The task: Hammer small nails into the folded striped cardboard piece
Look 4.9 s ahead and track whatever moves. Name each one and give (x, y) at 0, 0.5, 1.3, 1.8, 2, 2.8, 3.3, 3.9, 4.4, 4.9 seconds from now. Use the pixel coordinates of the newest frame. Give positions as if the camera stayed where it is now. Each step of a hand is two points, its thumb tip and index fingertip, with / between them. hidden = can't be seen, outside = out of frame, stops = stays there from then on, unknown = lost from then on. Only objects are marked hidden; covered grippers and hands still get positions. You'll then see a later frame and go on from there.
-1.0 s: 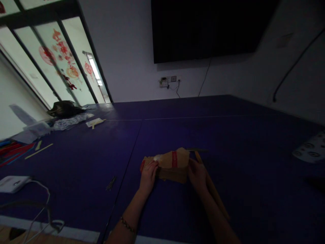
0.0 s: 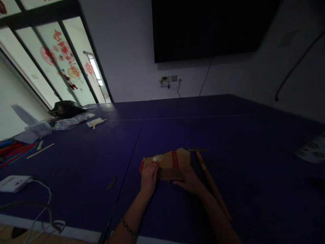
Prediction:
left hand: (157, 169)/(160, 164) (157, 170)/(160, 164) (164, 179)/(166, 174) (165, 181)/(166, 173) (164, 182)/(166, 173) (156, 166)/(158, 165) (116, 189)/(120, 178) (113, 193)/(121, 182) (115, 189)/(117, 184) (115, 187)/(113, 190)
right hand: (175, 183)/(175, 166) (178, 173)/(175, 171) (190, 166)/(191, 165) (185, 170)/(180, 163) (180, 172)/(173, 166) (180, 172)/(176, 169) (190, 165)/(184, 164) (190, 166)/(185, 166) stops

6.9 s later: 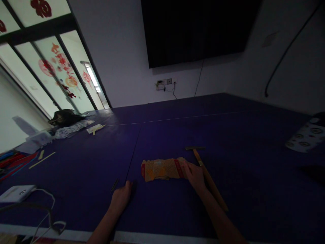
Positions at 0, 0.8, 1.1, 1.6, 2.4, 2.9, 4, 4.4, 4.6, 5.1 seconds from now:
small metal nail: hidden hidden hidden hidden hidden hidden hidden (177, 162) (178, 163) (183, 166)
left hand: (131, 186)/(129, 190) (115, 187)/(118, 184) (121, 194)/(123, 190) (122, 187)/(123, 190) (118, 189)/(120, 190) (120, 188)/(120, 187) (173, 158)/(173, 159) (177, 163)/(176, 165) (179, 163)/(180, 164) (183, 169)/(185, 169)
right hand: (184, 164)/(181, 168) (183, 164)/(179, 168) (182, 164)/(179, 169) (182, 164)/(179, 170) (182, 165)/(179, 170) (182, 165)/(179, 170) (179, 170)/(176, 162) (182, 170)/(181, 158) (182, 171)/(181, 159) (181, 170)/(180, 160)

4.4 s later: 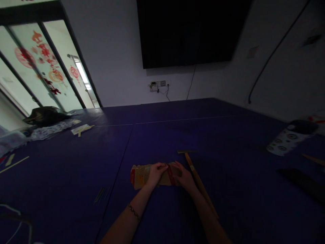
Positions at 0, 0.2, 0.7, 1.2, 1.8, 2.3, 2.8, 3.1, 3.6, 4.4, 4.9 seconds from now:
small metal nail: (168, 166) (170, 167) (175, 171) (173, 171) (172, 171) (172, 171) (173, 170) (174, 170) (176, 171) stops
left hand: (168, 167)/(168, 169) (171, 167)/(172, 169) (175, 174)/(177, 174) (173, 173)/(175, 173) (172, 172)/(175, 165) (172, 172)/(177, 166) (173, 171)/(177, 166) (173, 171)/(176, 171) (175, 171)/(178, 171) stops

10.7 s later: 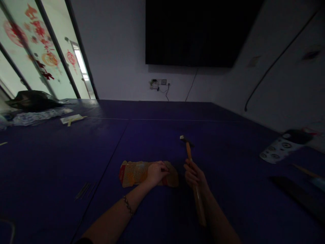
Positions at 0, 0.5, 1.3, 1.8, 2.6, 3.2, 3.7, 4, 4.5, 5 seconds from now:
wooden-handled hammer: (193, 169) (186, 183) (181, 185) (192, 174) (190, 174) (189, 175) stops
left hand: (169, 173)/(169, 173) (170, 174)/(170, 174) (170, 173)/(169, 174) (169, 174)/(168, 172) (130, 178)/(134, 175) (95, 189)/(96, 189) (94, 188)/(94, 189) (90, 189)/(93, 190) (89, 190)/(89, 190) (90, 196)/(91, 196)
right hand: (190, 160)/(187, 163) (184, 197)/(181, 192) (177, 198)/(176, 193) (189, 166)/(186, 164) (185, 170)/(185, 168) (184, 168)/(186, 169) (184, 169)/(184, 169) stops

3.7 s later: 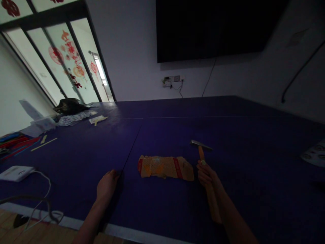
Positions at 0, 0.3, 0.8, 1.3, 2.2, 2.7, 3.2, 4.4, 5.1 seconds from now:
left hand: (118, 176)/(118, 177) (116, 177)/(117, 178) (115, 177)/(115, 178) (115, 182)/(117, 182) (182, 166)/(183, 168) (182, 167)/(183, 169) stops

